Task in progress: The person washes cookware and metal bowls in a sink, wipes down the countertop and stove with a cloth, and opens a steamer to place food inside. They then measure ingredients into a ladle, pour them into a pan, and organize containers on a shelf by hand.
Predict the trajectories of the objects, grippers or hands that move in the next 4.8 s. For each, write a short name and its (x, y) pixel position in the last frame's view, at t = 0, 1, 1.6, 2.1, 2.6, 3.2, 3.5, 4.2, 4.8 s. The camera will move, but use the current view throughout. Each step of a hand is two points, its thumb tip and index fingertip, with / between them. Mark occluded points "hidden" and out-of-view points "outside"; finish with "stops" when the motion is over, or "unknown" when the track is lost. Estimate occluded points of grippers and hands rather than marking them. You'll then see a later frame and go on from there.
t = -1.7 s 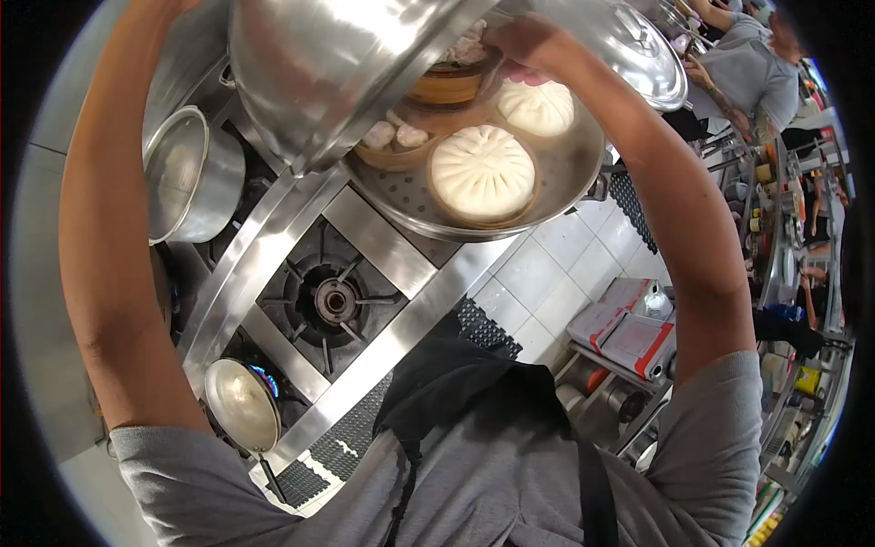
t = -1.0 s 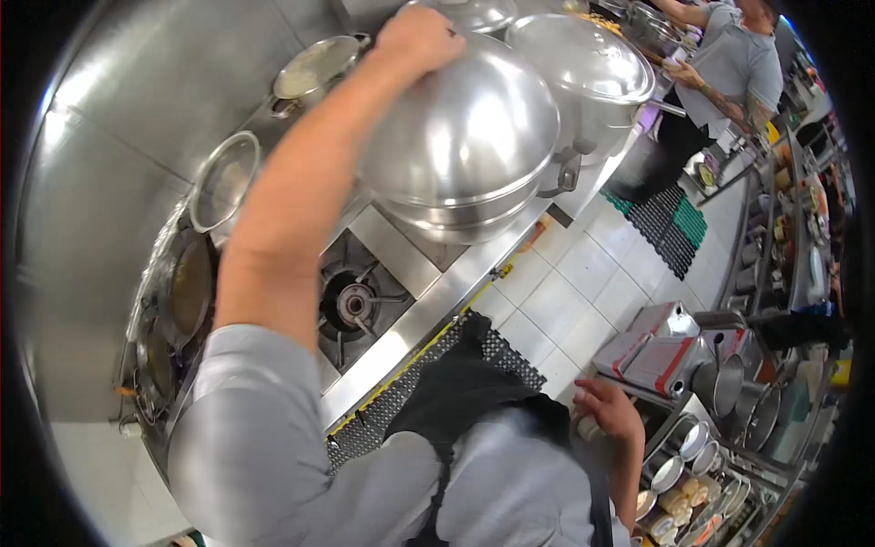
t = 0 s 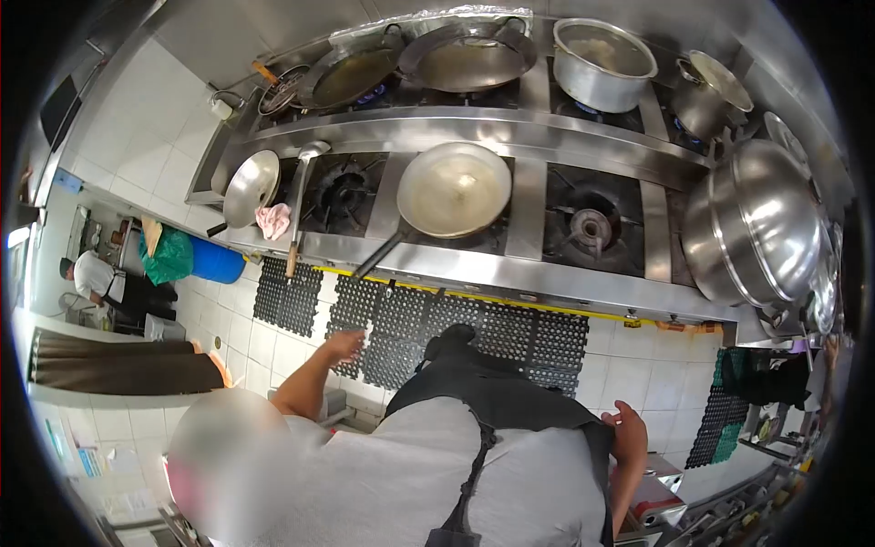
crumpled pink cloth: (272, 219) (278, 215) (399, 147) (559, 119) (475, 124) (634, 167) (547, 154) (429, 143) (509, 255)
left hand: (361, 337)/(362, 339) (275, 211)/(274, 212) (358, 178)/(365, 142) (334, 316)/(333, 311) (347, 389)/(353, 387) (350, 347)/(352, 349) (352, 367)/(354, 369) (367, 409)/(371, 410) (342, 350)/(347, 353)
right hand: (605, 418)/(621, 404) (482, 316)/(503, 308) (418, 160)/(400, 158) (550, 122)/(557, 111) (488, 124)/(487, 113) (632, 161)/(638, 167) (542, 133)/(542, 147) (406, 122)/(421, 139) (500, 261)/(501, 248)

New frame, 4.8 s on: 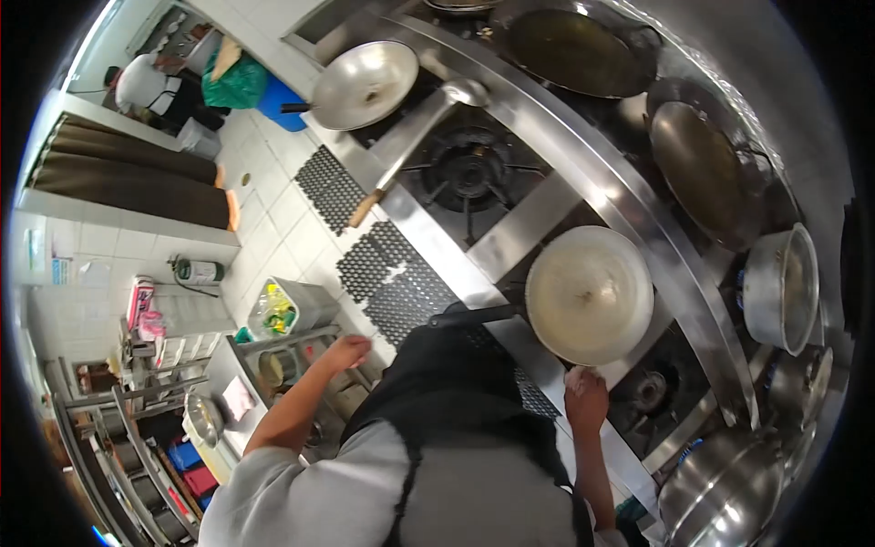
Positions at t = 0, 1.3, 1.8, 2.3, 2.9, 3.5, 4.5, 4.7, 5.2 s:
crumpled pink cloth: (580, 375) (417, 199) (417, 199) (417, 199) (417, 199) hidden hidden hidden hidden
long steel ladle with wooden grip: (413, 148) (420, 143) (447, 149) (548, 485) (478, 513) outside outside outside outside
frying pan with black handle: (589, 295) (589, 295) (589, 295) (587, 313) (625, 496) outside hidden hidden hidden
left hand: (371, 347)/(373, 347) (375, 200)/(370, 198) (358, 279)/(353, 270) (480, 317)/(465, 320) (486, 326)/(493, 301) outside outside outside outside
right hand: (570, 387)/(581, 374) (429, 410)/(447, 412) (399, 358)/(426, 341) (488, 472)/(486, 472) (457, 521)/(458, 516) outside outside outside outside

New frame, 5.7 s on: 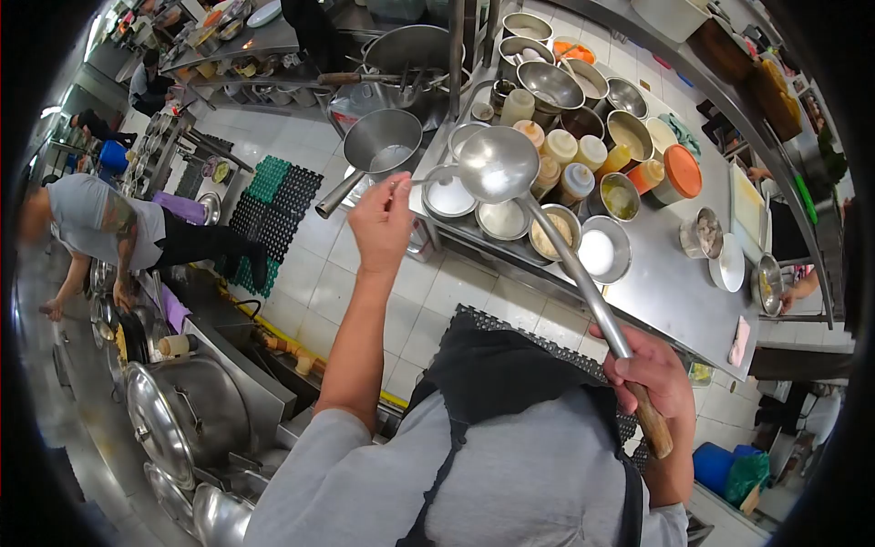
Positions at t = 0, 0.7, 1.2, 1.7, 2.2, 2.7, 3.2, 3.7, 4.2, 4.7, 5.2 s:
long steel ladle with wooden grip: (574, 271) (582, 290) (591, 274) (589, 299) (574, 293) (603, 298) (572, 297) (601, 293) (625, 304) (619, 338) (638, 330)
small metal spoon: (427, 181) (411, 175) (434, 190) (423, 189) (416, 177) (440, 195) (422, 179) (432, 186) (498, 214) (491, 198) (480, 212)
left hand: (406, 183)/(405, 176) (365, 178)/(369, 174) (413, 190)/(413, 183) (387, 188)/(390, 185) (377, 188)/(376, 178) (414, 189)/(415, 186) (385, 185)/(385, 177) (395, 187)/(397, 181) (480, 208)/(479, 201) (445, 196)/(449, 190) (445, 205)/(446, 202)
right hand: (620, 367)/(597, 333) (611, 377)/(599, 346) (626, 377)/(608, 336) (609, 382)/(599, 350) (605, 368)/(585, 337) (624, 388)/(611, 353) (598, 365)/(582, 337) (615, 376)/(605, 343) (640, 403)/(630, 363) (631, 416)/(622, 386) (648, 419)/(638, 385)

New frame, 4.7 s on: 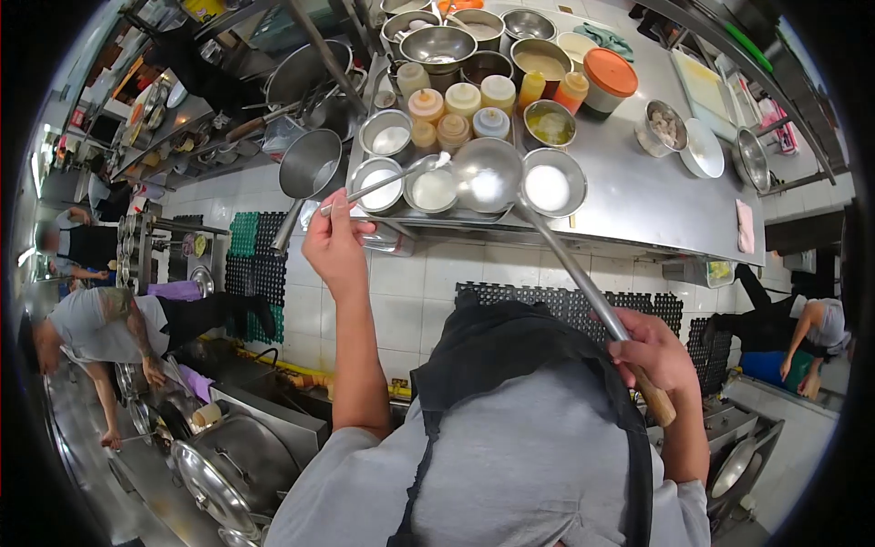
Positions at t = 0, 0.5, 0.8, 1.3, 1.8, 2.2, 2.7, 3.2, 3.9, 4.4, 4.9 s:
long steel ladle with wooden grip: (574, 271) (591, 256) (585, 273) (639, 264) (609, 275) (632, 267) (605, 274) (648, 279) (737, 368) (658, 527) (586, 539)
small metal spoon: (390, 181) (400, 196) (407, 178) (468, 185) (462, 171) (452, 187) (378, 153) hidden hidden hidden hidden
left hand: (343, 199)/(349, 191) (362, 203)/(365, 199) (374, 192)/(375, 184) (445, 180)/(446, 177) (432, 177)/(433, 171) (420, 182)/(423, 179) (368, 174)/(361, 165) (413, 222)/(380, 207) (500, 294)/(496, 295) (566, 295)/(559, 295) (595, 300)/(588, 296)
right hand: (616, 353)/(598, 322) (636, 353)/(615, 316) (626, 347)/(603, 316) (665, 358)/(651, 321) (646, 357)/(625, 327) (660, 355)/(644, 323) (646, 357)/(625, 325) (683, 360)/(662, 333) (722, 409)/(720, 389) (645, 527)/(645, 522) (579, 523)/(574, 530)

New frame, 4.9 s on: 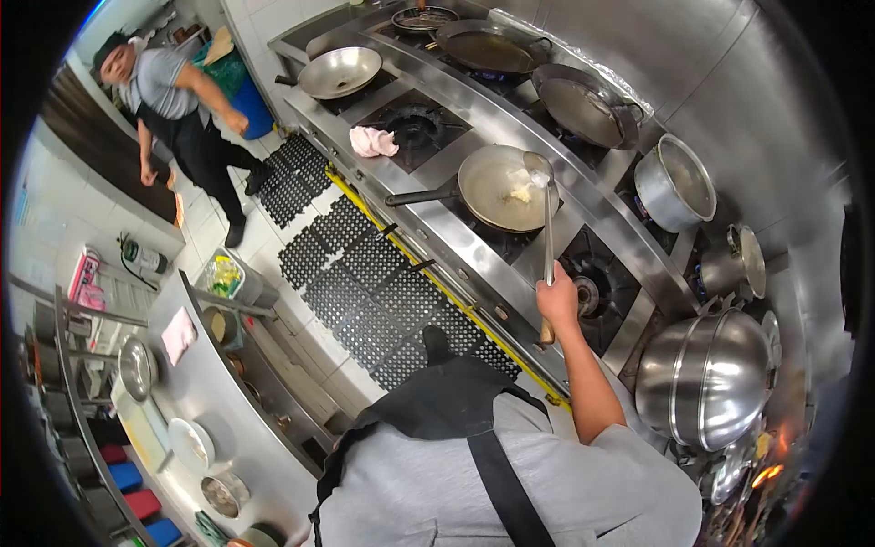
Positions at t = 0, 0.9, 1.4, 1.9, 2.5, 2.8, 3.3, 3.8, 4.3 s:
long steel ladle with wooden grip: (550, 239) (533, 234) (542, 274) hidden hidden hidden hidden hidden hidden
left hand: (362, 420)/(365, 426) (359, 366)/(361, 367) (399, 446)/(403, 446) (417, 481)/(428, 478) (431, 521)/(444, 516) (427, 521)/(436, 514) (435, 527)/(435, 524) (442, 517)/(443, 514) (385, 490)/(391, 479)
right hand: (542, 281)/(550, 266) (549, 285)/(557, 260) (533, 278)/(538, 246) (452, 402)/(440, 390) (459, 398)/(456, 389) (452, 398)/(453, 388) (454, 399)/(454, 390) stops

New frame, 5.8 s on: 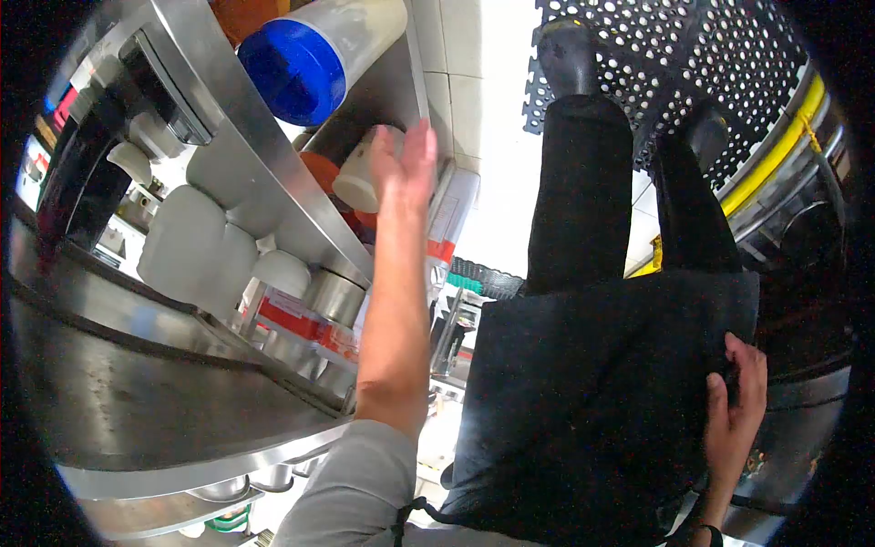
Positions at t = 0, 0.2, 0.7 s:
white plastic container: (366, 170) (379, 156) (379, 156)
left hand: (373, 132)/(389, 128) (340, 145)/(309, 158) (352, 143)/(301, 163)
right hand: (717, 378)/(733, 341) (718, 373)/(733, 336) (729, 353)/(744, 318)

